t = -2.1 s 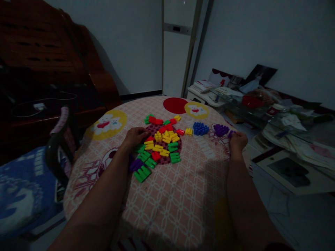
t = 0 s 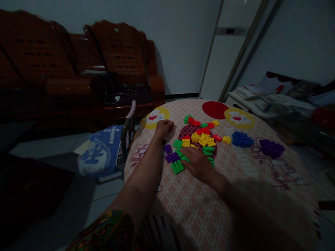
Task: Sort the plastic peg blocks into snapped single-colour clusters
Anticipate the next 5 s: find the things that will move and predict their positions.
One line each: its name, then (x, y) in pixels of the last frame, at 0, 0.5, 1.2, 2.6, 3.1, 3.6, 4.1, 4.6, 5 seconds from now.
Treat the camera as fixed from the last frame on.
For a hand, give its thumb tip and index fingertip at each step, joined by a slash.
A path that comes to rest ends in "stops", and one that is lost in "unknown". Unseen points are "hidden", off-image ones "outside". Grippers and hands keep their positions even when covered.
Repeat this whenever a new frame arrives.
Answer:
purple peg block: (172, 158) (176, 158) (232, 150) (286, 156) (284, 154) (282, 151) hidden hidden hidden
purple peg block: hidden hidden (200, 154) (200, 154) (200, 154) (200, 154) (200, 154) (203, 152) (246, 148)
right hand: (181, 160)/(177, 152) (177, 159)/(175, 157) (231, 144)/(229, 147) (279, 157)/(283, 151) unknown

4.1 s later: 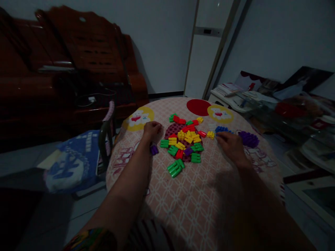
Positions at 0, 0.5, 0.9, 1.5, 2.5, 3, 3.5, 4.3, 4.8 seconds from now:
purple peg block: (188, 151) (190, 149) (227, 141) (246, 143) hidden hidden hidden hidden hidden
purple peg block: (154, 149) (154, 149) (154, 149) (154, 149) (154, 149) (154, 147) (153, 147) (247, 141) (253, 144)
right hand: (217, 137)/(214, 135) (187, 155)/(186, 149) (221, 143)/(225, 142) (247, 145)/(247, 146) (206, 140)/(205, 142) (153, 156)/(151, 153) (153, 152)/(150, 152) (247, 143)/(245, 142) (253, 146)/(251, 145)

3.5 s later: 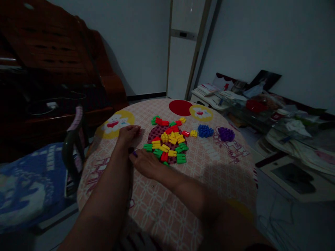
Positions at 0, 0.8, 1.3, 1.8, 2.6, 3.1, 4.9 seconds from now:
purple peg block: (135, 154) (225, 137) (230, 138) (230, 138) hidden hidden hidden
yellow peg block: hidden (180, 140) (180, 140) (180, 140) (181, 137) (204, 144) (205, 144)
yellow peg block: (194, 133) (194, 133) (194, 133) (194, 133) (194, 133) (194, 133) (215, 130)
right hand: (135, 160)/(132, 160) (225, 138)/(223, 137) (230, 140)/(229, 139) (232, 139)/(231, 138) (180, 139)/(181, 134) (203, 139)/(203, 141) (214, 133)/(211, 127)

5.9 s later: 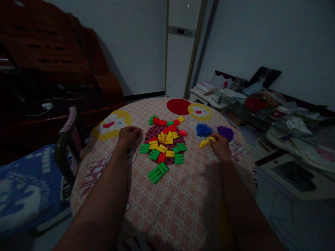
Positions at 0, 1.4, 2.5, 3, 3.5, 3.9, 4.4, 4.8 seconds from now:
yellow peg block: hidden hidden (169, 141) (170, 141) (181, 149) (178, 144) (178, 144) (186, 150)
left hand: (139, 131)/(140, 131) (161, 133)/(163, 131) (160, 136)/(165, 135) (168, 136)/(170, 138) (182, 143)/(183, 145) (177, 139)/(176, 143) (177, 139)/(176, 143) (187, 144)/(186, 144)
right hand: (210, 140)/(209, 138) (205, 138)/(203, 140) (185, 147)/(184, 150) (185, 146)/(183, 146) (200, 145)/(200, 145) (209, 147)/(206, 147) (208, 145)/(204, 143) (191, 146)/(188, 146)

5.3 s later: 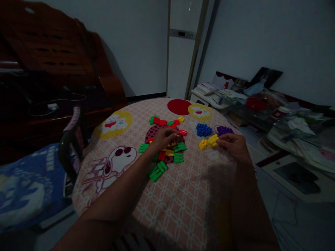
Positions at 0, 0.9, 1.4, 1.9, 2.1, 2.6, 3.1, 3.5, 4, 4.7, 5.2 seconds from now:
yellow peg block: hidden (175, 136) (172, 136) (180, 138) (181, 140) (210, 143) (209, 144) hidden hidden hidden hidden
yellow peg block: hidden hidden hidden hidden hidden hidden hidden (161, 149) (163, 149) (186, 146) (209, 145)
left hand: (179, 135)/(178, 137) (174, 133)/(173, 134) (169, 138)/(170, 137) (180, 143)/(183, 137) (185, 144)/(188, 139) (179, 137)/(180, 136) (176, 136)/(176, 135) (160, 141)/(161, 140) (161, 153)/(165, 148) (187, 148)/(187, 144) (181, 143)/(182, 140)
right hand: (215, 141)/(217, 141) (214, 146)/(212, 147) (212, 141)/(211, 141) (189, 145)/(189, 141) (181, 148)/(180, 140) (211, 137)/(212, 140) (211, 144)/(210, 145) (208, 138)/(208, 141) (205, 137)/(205, 141) (188, 148)/(188, 147) (210, 147)/(210, 147)

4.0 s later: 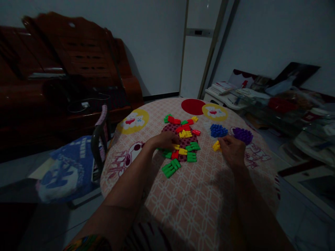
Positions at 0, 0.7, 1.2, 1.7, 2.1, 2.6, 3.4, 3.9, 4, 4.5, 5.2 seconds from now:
yellow peg block: (176, 146) (200, 145) (224, 146) (222, 146) (220, 146) hidden hidden hidden hidden hidden hidden
yellow peg block: (168, 142) (168, 142) hidden hidden hidden (168, 143) (194, 150) (224, 153) (223, 153) (222, 153) hidden
yellow peg block: (185, 134) (185, 134) (185, 134) (185, 134) (185, 134) (185, 134) (185, 134) (185, 134) (185, 134) (187, 133) (196, 146)
left hand: (174, 150)/(178, 146) (201, 148)/(201, 144) (195, 142)/(195, 139) (194, 143)/(195, 140) (191, 141)/(193, 138) (167, 143)/(169, 141) (196, 147)/(191, 151) (195, 145)/(192, 146) (195, 145)/(192, 146) (184, 140)/(183, 140) (195, 146)/(195, 143)
right hand: (220, 138)/(220, 142) (202, 148)/(202, 147) (225, 149)/(225, 148) (222, 151)/(218, 149) (224, 149)/(219, 148) (216, 146)/(215, 148) (196, 152)/(193, 148) (227, 155)/(223, 153) (226, 155)/(222, 153) (223, 149)/(224, 150) (206, 145)/(205, 142)

